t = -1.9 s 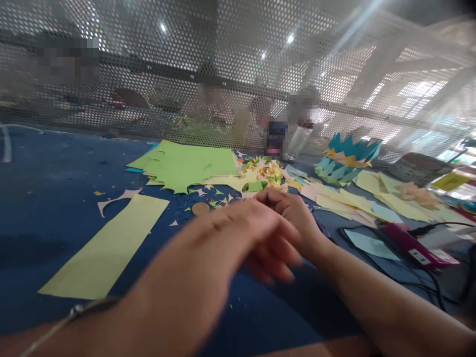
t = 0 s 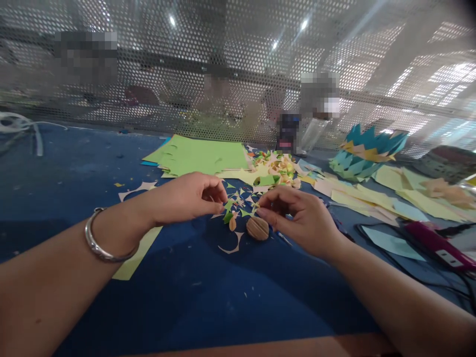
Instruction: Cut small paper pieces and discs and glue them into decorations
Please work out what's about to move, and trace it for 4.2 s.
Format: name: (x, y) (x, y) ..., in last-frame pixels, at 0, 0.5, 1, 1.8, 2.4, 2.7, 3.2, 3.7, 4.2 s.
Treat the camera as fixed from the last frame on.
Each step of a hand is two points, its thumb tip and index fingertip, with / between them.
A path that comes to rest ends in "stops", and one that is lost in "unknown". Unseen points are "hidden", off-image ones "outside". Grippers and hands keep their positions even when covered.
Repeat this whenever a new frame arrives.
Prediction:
small peach paper flower: (233, 222) (232, 222) (241, 212) (253, 204) stops
tiny yellow paper piece: (255, 209) (256, 209) (256, 207) (262, 202) (260, 203) stops
left hand: (226, 210)/(227, 206) (228, 218)/(230, 217) (236, 211)/(237, 213) (248, 208)/(248, 208) (247, 209)/(248, 211) (247, 209)/(247, 211) (247, 206)/(247, 208) (244, 204)/(246, 206) (243, 207)/(247, 209)

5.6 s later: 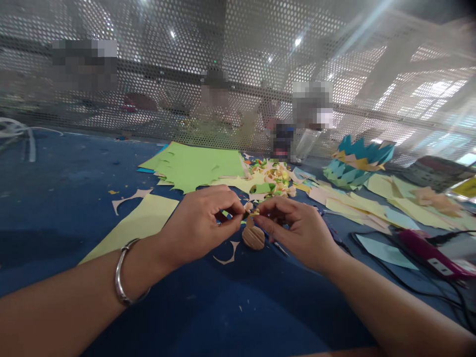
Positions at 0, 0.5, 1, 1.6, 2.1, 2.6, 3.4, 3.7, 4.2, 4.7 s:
small peach paper flower: (249, 211) (248, 211) (248, 210) (248, 210) (248, 211) (247, 211) (245, 217) (245, 218) (246, 210) (235, 203)
left hand: (239, 216)/(242, 222) (238, 217)/(241, 223) (239, 215)/(241, 222) (238, 215)/(243, 222) (239, 215)/(243, 222) (238, 216)/(241, 223) (241, 217)/(243, 219) (242, 216)/(241, 218) (238, 208)/(238, 212) (233, 201)/(230, 202)
right hand: (256, 219)/(255, 219) (256, 219)/(256, 221) (254, 219)/(254, 222) (251, 221)/(251, 224) (251, 220)/(251, 225) (252, 221)/(250, 225) (256, 221)/(252, 213) (257, 218)/(253, 213) (252, 221)/(252, 222) (247, 236)/(249, 244)

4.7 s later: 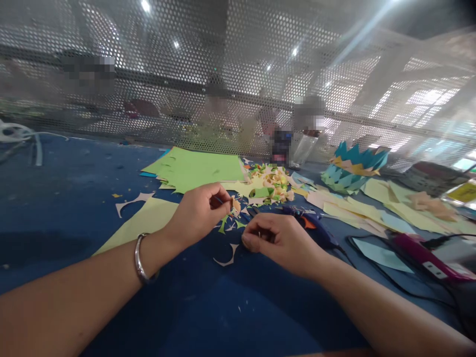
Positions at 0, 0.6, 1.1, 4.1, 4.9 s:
left hand: (233, 205)/(231, 206) (259, 173)/(264, 165) (262, 229)/(272, 233) (264, 282)/(269, 285) (190, 167)/(175, 158)
right hand: (247, 238)/(248, 245) (244, 253)/(243, 257) (241, 264)/(235, 267) (237, 269)/(237, 275) (235, 272)/(236, 273)

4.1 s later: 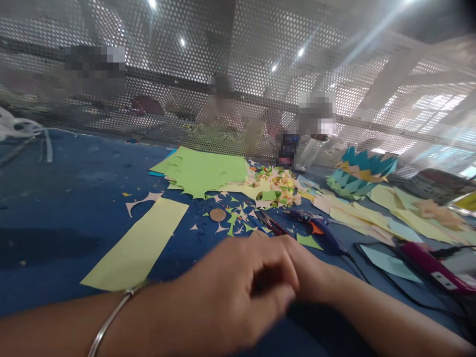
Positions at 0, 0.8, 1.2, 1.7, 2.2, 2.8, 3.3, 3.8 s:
green paper sheet with cut edges: (206, 172) (211, 169) (214, 142) (231, 165) (230, 164) (199, 139) stops
left hand: (283, 288)/(287, 291) (200, 168)/(185, 158) (208, 149)/(179, 128) (240, 188)/(226, 190) (243, 184)/(236, 182) (224, 177)/(218, 193) (225, 174)/(220, 190) (229, 180)/(220, 191)
right hand: (250, 273)/(249, 278) (249, 275)/(248, 277) (250, 255)/(249, 256) (271, 212)/(274, 214) (267, 211)/(269, 223) unknown

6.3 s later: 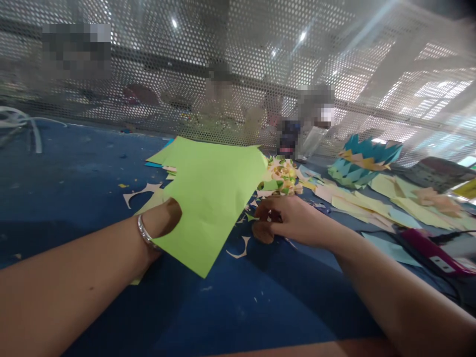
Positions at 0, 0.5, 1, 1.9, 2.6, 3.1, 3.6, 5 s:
larger brown cardboard disc: (263, 233) (265, 236) (258, 205) (253, 201) (250, 191) (251, 186) (241, 183) (248, 179)
green paper sheet with cut edges: (213, 143) (212, 152) (244, 155) (239, 144) (221, 150) (221, 146) (213, 142) (211, 139)
dark red-handled scissors: (285, 219) (285, 219) (285, 219) hidden hidden hidden hidden (263, 212)
right hand: (267, 225)/(261, 224) (261, 234)/(261, 229) (259, 203)/(258, 203) (253, 209)/(253, 193) (257, 200)/(257, 187) (258, 191)/(263, 196) (258, 196)/(264, 202) (259, 193)/(261, 195)

